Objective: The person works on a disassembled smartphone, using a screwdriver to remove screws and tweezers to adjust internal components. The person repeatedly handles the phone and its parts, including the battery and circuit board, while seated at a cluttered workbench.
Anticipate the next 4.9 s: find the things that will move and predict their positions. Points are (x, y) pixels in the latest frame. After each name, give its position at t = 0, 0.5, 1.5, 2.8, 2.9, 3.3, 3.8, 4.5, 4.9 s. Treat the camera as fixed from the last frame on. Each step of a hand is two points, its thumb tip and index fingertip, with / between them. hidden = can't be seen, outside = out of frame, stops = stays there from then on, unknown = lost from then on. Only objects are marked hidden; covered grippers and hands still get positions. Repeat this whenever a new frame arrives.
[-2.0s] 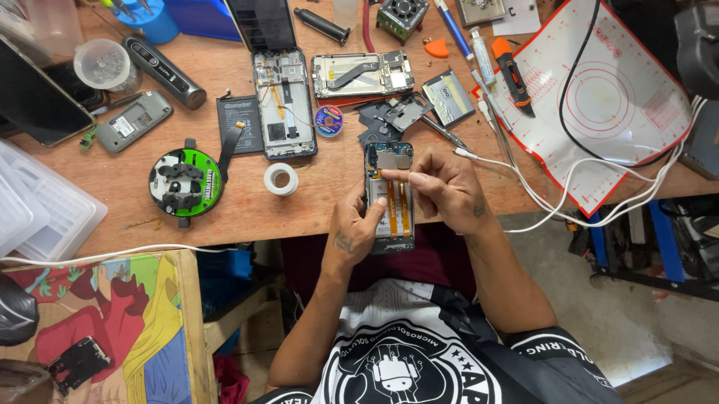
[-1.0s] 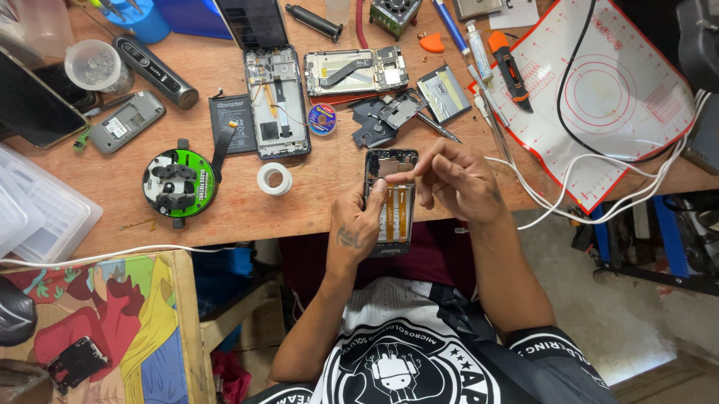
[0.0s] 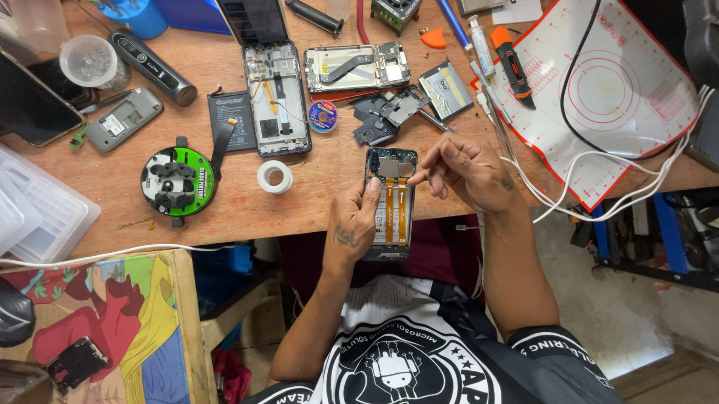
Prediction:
opened smartphone with orange flex cables: (390, 203) (389, 203) (389, 203) (389, 202) (390, 202) (392, 193) stops
red-capped precision screwdriver: (436, 122) (436, 122) (436, 122) (436, 122) (445, 128) (441, 127) (482, 128) (446, 179) (439, 179)
left hand: (375, 178)/(390, 197) (379, 178)/(392, 199) (393, 187)/(395, 183) (392, 193)/(383, 176) (391, 197)/(382, 175) (394, 182)/(383, 156) (408, 212)/(386, 147) (404, 212)/(387, 153) (406, 213)/(387, 154)
right hand: (452, 144)/(428, 162) (432, 181)/(416, 192) (447, 154)/(439, 151) (442, 167)/(447, 156) (456, 145)/(464, 131) (443, 134)/(444, 119) (468, 136)/(488, 124) (434, 184)/(458, 144) (428, 183)/(450, 144)

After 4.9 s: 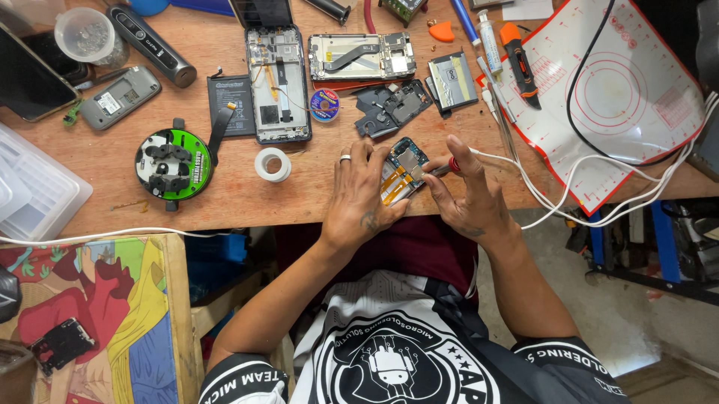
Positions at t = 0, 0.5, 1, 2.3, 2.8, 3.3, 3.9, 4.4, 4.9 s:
red-capped precision screwdriver: (442, 169) (442, 169) (438, 169) (435, 168) (437, 171) (439, 166) (439, 165) (450, 157) (465, 155)
left hand: (403, 207)/(387, 147) (403, 208)/(385, 148) (403, 206)/(386, 149) (401, 207)/(384, 148) (403, 206)/(386, 147) (404, 205)/(386, 146) (403, 207)/(386, 147) (404, 207)/(386, 146) (416, 182)/(410, 172)
right hand: (427, 178)/(452, 137) (426, 177)/(451, 136) (423, 176)/(446, 137) (439, 179)/(437, 154) (426, 181)/(432, 162) (443, 172)/(444, 144) (428, 170)/(441, 144) (438, 168)/(462, 131) (458, 160)/(496, 126)

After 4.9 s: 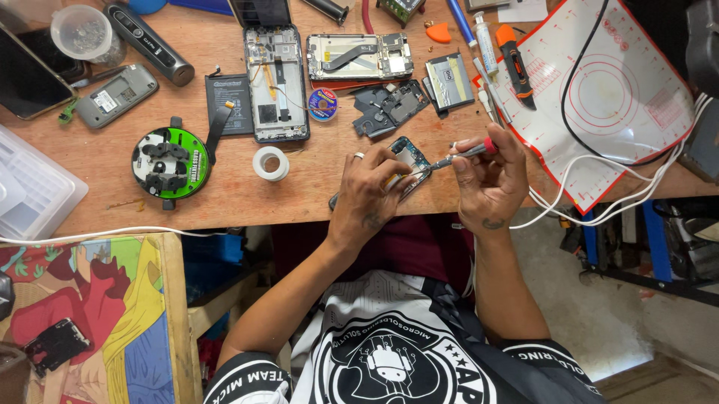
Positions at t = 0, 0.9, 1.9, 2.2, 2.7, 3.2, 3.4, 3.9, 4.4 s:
red-capped precision screwdriver: (464, 155) (477, 133) (420, 122) stops
left hand: (414, 181)/(409, 172) (394, 181)/(373, 143) (403, 207)/(375, 162) (403, 207)/(375, 162) (401, 207)/(376, 160) (405, 206)/(376, 160) (406, 200)/(375, 159) (407, 194)/(369, 166) (391, 184)/(374, 167)
right hand: (456, 160)/(494, 127) (469, 127)/(494, 98) (456, 125)/(438, 137) (451, 125)/(432, 136) (458, 125)/(432, 131) (451, 118)/(420, 127) (466, 133)/(436, 136) (461, 151)/(438, 153) (465, 149)/(437, 152)

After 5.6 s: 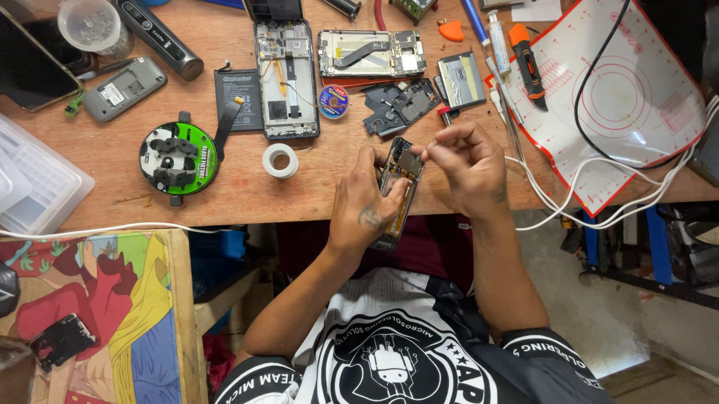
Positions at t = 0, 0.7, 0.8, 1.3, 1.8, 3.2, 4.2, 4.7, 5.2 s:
left hand: (403, 180)/(384, 166) (402, 175)/(384, 164) (401, 172)/(384, 163) (400, 170)/(385, 160) (405, 171)/(383, 160) (391, 155)/(387, 158) (384, 154)/(384, 158) (386, 153)/(383, 159) (392, 154)/(387, 152)
right hand: (436, 148)/(439, 138) (396, 163)/(405, 152) (393, 164)/(401, 154) (395, 166)/(395, 156) (430, 140)/(434, 133) (407, 173)/(424, 143) (397, 177)/(411, 147) (396, 171)/(415, 151) (344, 242)/(344, 208)

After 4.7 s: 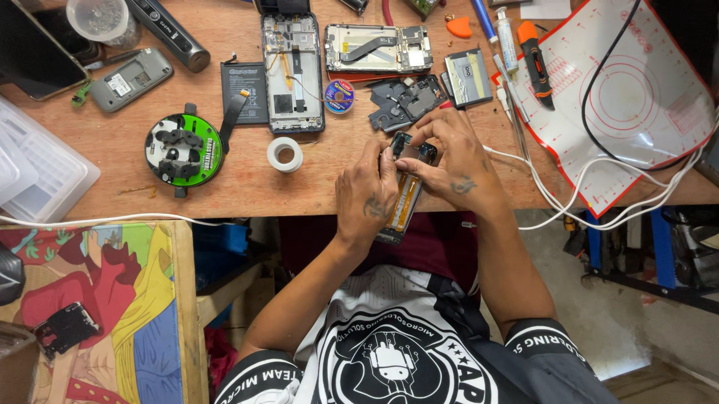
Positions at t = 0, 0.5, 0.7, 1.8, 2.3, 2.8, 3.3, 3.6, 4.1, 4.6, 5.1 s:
left hand: (391, 148)/(388, 154) (397, 149)/(392, 148) (391, 147)/(390, 145) (376, 145)/(382, 143) stops
right hand: (401, 167)/(420, 147) (349, 236)/(348, 202) (292, 349)/(281, 297) (426, 158)/(430, 137) (419, 159)/(424, 149) (429, 157)/(434, 151) (393, 165)/(412, 139) (388, 169)/(414, 144) (392, 159)/(409, 122) (406, 160)/(412, 125) (409, 160)/(414, 120)

